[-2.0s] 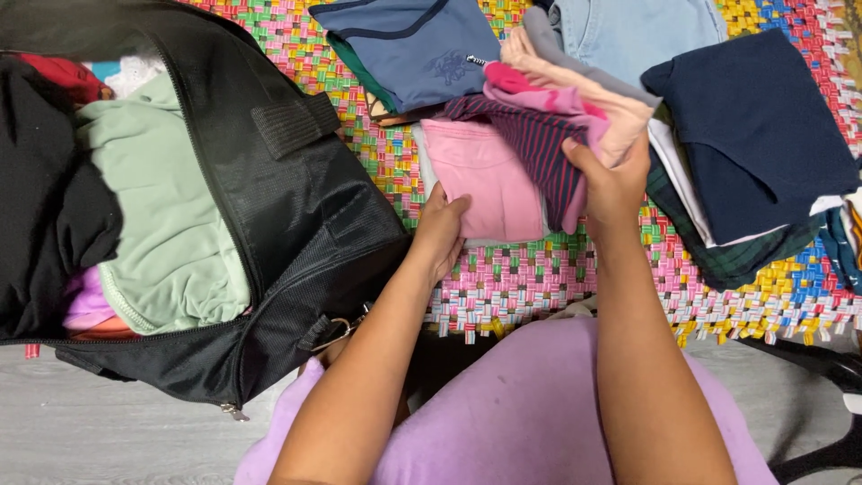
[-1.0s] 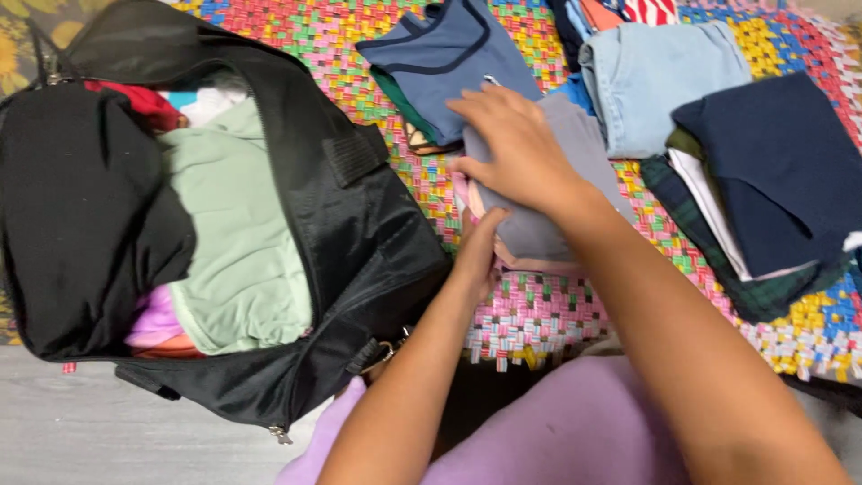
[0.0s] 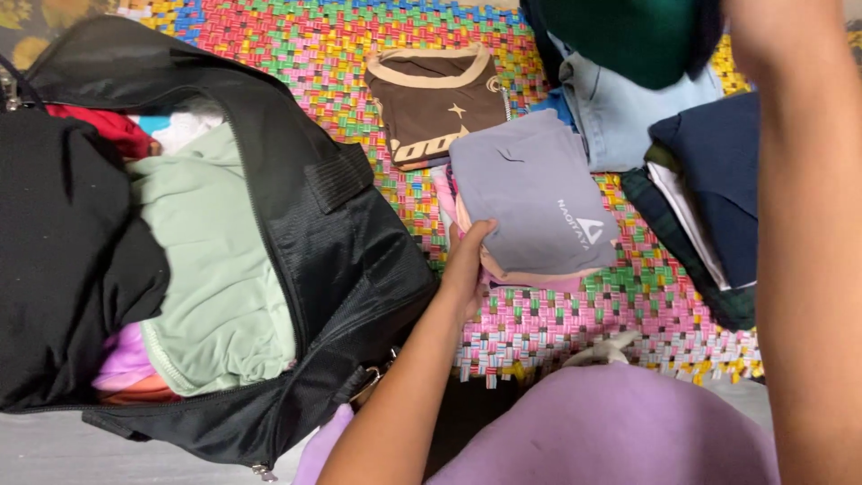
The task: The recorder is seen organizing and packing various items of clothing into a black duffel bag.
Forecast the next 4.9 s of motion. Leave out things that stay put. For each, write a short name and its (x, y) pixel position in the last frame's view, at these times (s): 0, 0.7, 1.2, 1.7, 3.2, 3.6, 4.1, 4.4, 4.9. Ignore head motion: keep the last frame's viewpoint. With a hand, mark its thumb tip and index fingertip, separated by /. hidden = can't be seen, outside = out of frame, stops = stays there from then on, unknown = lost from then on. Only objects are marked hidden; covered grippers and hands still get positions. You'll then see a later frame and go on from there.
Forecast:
green V-neck shirt: (457, 102) (459, 198) stops
blue tank top with navy trim: (532, 58) (585, 140) (782, 134) (563, 167) (632, 148) (786, 132) (536, 182) (530, 170) (453, 161)
left hand: (492, 223)/(477, 216) (462, 207)/(485, 207) (465, 205)/(481, 206) (463, 205)/(484, 201) (489, 224)/(443, 213) (491, 230)/(444, 214) (483, 224)/(452, 204) (505, 221)/(434, 199) (501, 224)/(436, 194)

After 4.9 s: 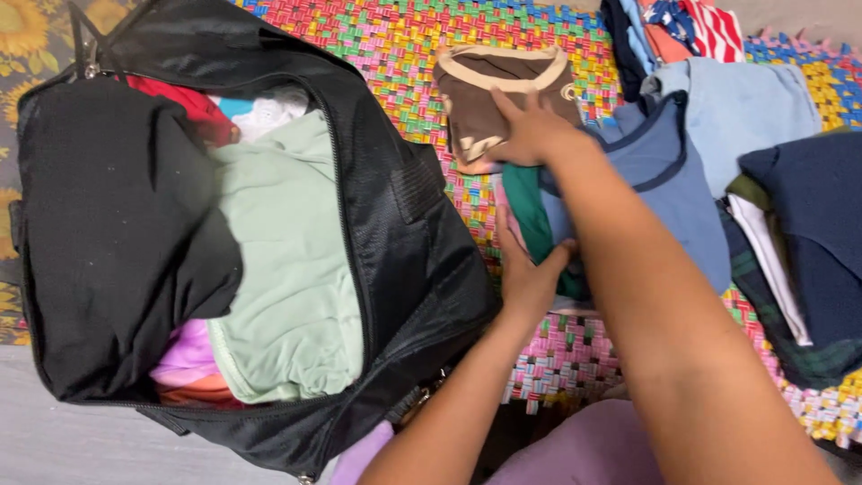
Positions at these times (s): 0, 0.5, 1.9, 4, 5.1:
brown shirt with cream collar: (501, 101) (597, 48) (634, 220) (791, 344) (791, 344)
orange printed T-shirt: hidden (491, 107) (491, 107) outside (699, 189)
black T-shirt with red label: hidden hidden hidden (807, 79) (594, 245)
left hand: (568, 244)/(500, 204) (576, 245)/(506, 204) (544, 234)/(512, 198) (533, 226)/(506, 189) (582, 261)/(582, 210)
right hand: (486, 161)/(489, 85) (666, 6)/outside (531, 142)/(536, 113) (846, 95)/(835, 108) (628, 280)/(651, 205)

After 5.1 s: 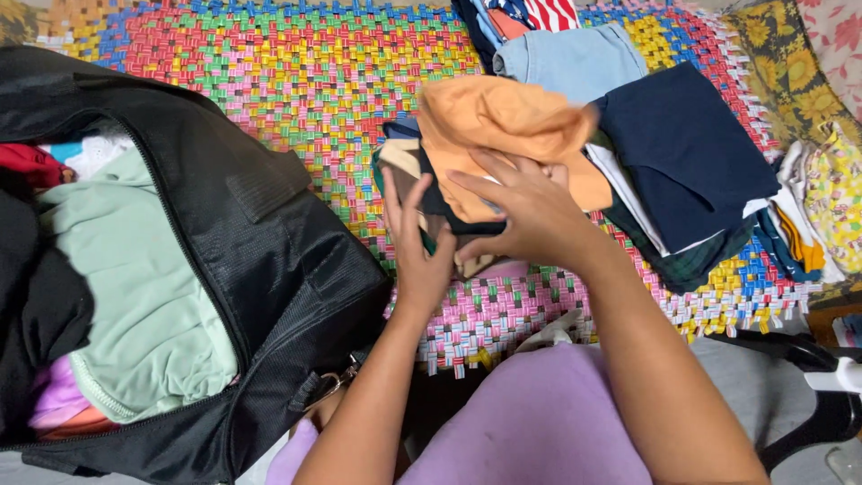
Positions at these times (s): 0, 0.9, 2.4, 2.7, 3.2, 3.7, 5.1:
orange printed T-shirt: (509, 137) (735, 129) (708, 38) (472, 109) (550, 65) (479, 132) (484, 168)
black T-shirt with red label: (451, 209) (643, 106) (558, 106) (396, 171) stops
left hand: (448, 227)/(431, 180) (467, 253)/(482, 215) (438, 225)/(448, 211) (421, 201)/(383, 157) (433, 206)/(428, 197) (424, 198)/(387, 160) (434, 193)/(442, 185)
right hand: (483, 233)/(481, 161) (709, 105)/(695, 83) (599, 125)/(629, 63) (471, 199)/(457, 150) (617, 60)/(596, 42) (445, 166)/(441, 125) (493, 59)/outside

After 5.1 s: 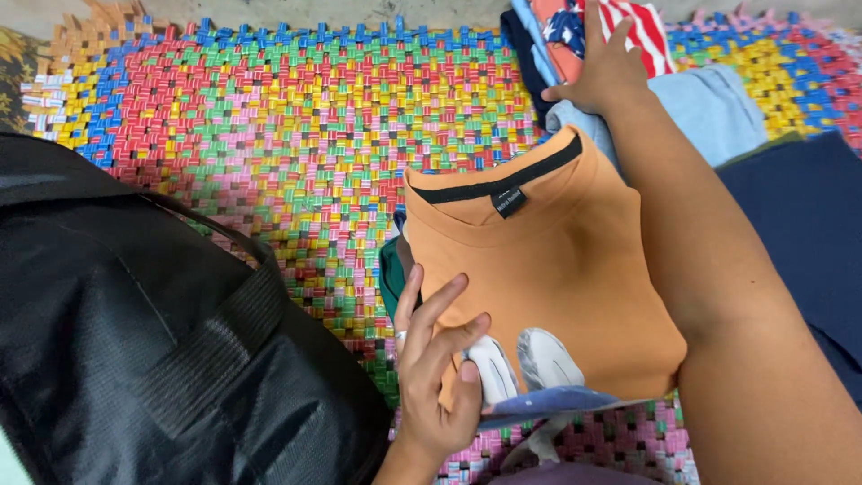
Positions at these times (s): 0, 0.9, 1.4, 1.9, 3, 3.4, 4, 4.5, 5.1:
light blue garment: (532, 38) (532, 38) outside (621, 157) (463, 422) (496, 458) (401, 369) (528, 463) hidden
coral cartoon-print shirt: (559, 47) (570, 45) (653, 13) (802, 103) outside hidden hidden hidden hidden
stars-and-stripes garment: (620, 34) (615, 36) (645, 31) (717, 19) (583, 360) (841, 352) (577, 448) (645, 340) outside
left hand: (472, 356)/(484, 328) (465, 350)/(477, 323) (471, 358)/(482, 324) (489, 376)/(477, 319) (486, 359)/(450, 281) (470, 344)/(418, 272) (494, 357)/(450, 285) (532, 390)/(471, 311) (450, 386)/(399, 297)
right hand: (548, 101)/(596, 1) (576, 73)/(601, 9) outside (708, 114)/(703, 83) (539, 375)/(571, 246) (594, 246)/(709, 179) (526, 398)/(535, 300) (656, 264)/(592, 232) (531, 435)/(493, 313)

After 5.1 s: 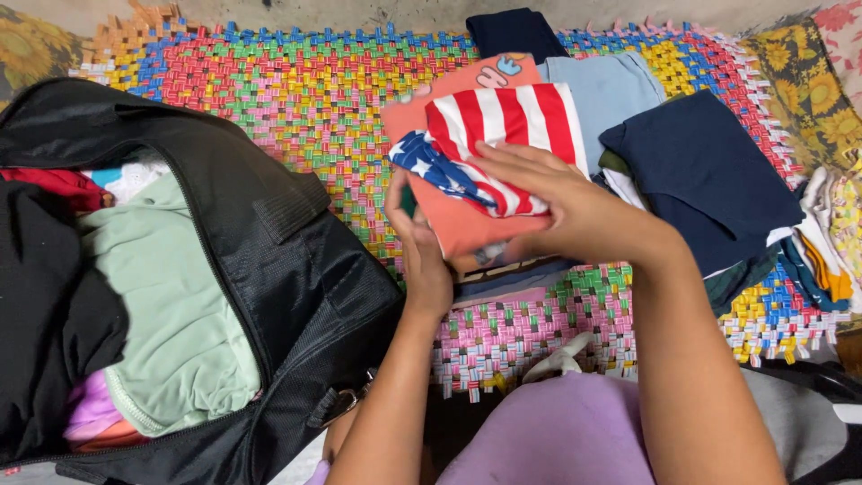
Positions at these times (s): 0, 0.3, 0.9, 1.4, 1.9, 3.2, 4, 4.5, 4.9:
coral cartoon-print shirt: (465, 175) (389, 219) stops
stars-and-stripes garment: (492, 145) (497, 135) (685, 77) (441, 164) (261, 383) (130, 285) (490, 133) (471, 167) (471, 167)
black duffel bag: (182, 283) (182, 283) (182, 283) (182, 283) (182, 283) (182, 283) (195, 274) (203, 259) (200, 229)
left hand: (448, 220)/(408, 175) (478, 224)/(471, 191) (457, 215)/(426, 175) (446, 260)/(405, 218) (224, 361)/(169, 274) (283, 369)/(195, 267) (202, 391)/(177, 381) (193, 345)/(181, 346) (236, 254)/(217, 265)
right hand: (504, 251)/(477, 160) (523, 180)/(509, 146) (762, 72)/(701, 28) (554, 135)/(488, 91) (340, 279)/(318, 260) (268, 290)/(273, 253) (532, 141)/(571, 103) (232, 264)/(258, 190) (274, 159)/(284, 123)

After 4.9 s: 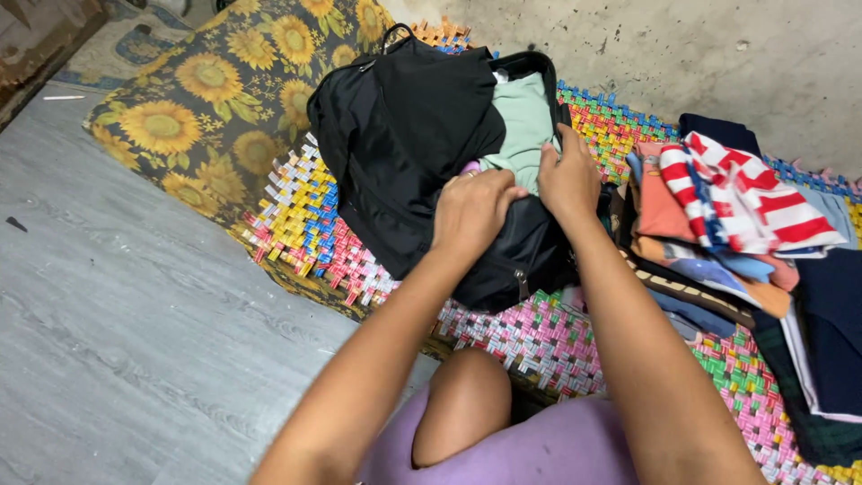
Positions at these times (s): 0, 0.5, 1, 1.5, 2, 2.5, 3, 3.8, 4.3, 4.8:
black duffel bag: (442, 172) (452, 174) (448, 192) (441, 198) (430, 194) (415, 157) (420, 171) (415, 180) (416, 186) (414, 198)
left hand: (523, 192)/(502, 194) (494, 153)/(484, 109) (474, 201)/(464, 155) (421, 245)/(401, 195) (402, 239)/(373, 202) (453, 205)/(412, 182) (417, 236)/(390, 190) (378, 184)/(389, 179) (384, 188)/(390, 182) (403, 225)/(394, 228)
right hand: (544, 147)/(562, 126) (539, 109)/(572, 100) (507, 102)/(519, 124) (415, 190)/(435, 201) (365, 179)/(391, 194) (430, 173)/(454, 174) (429, 220)/(442, 215) (393, 140)/(424, 135) unknown

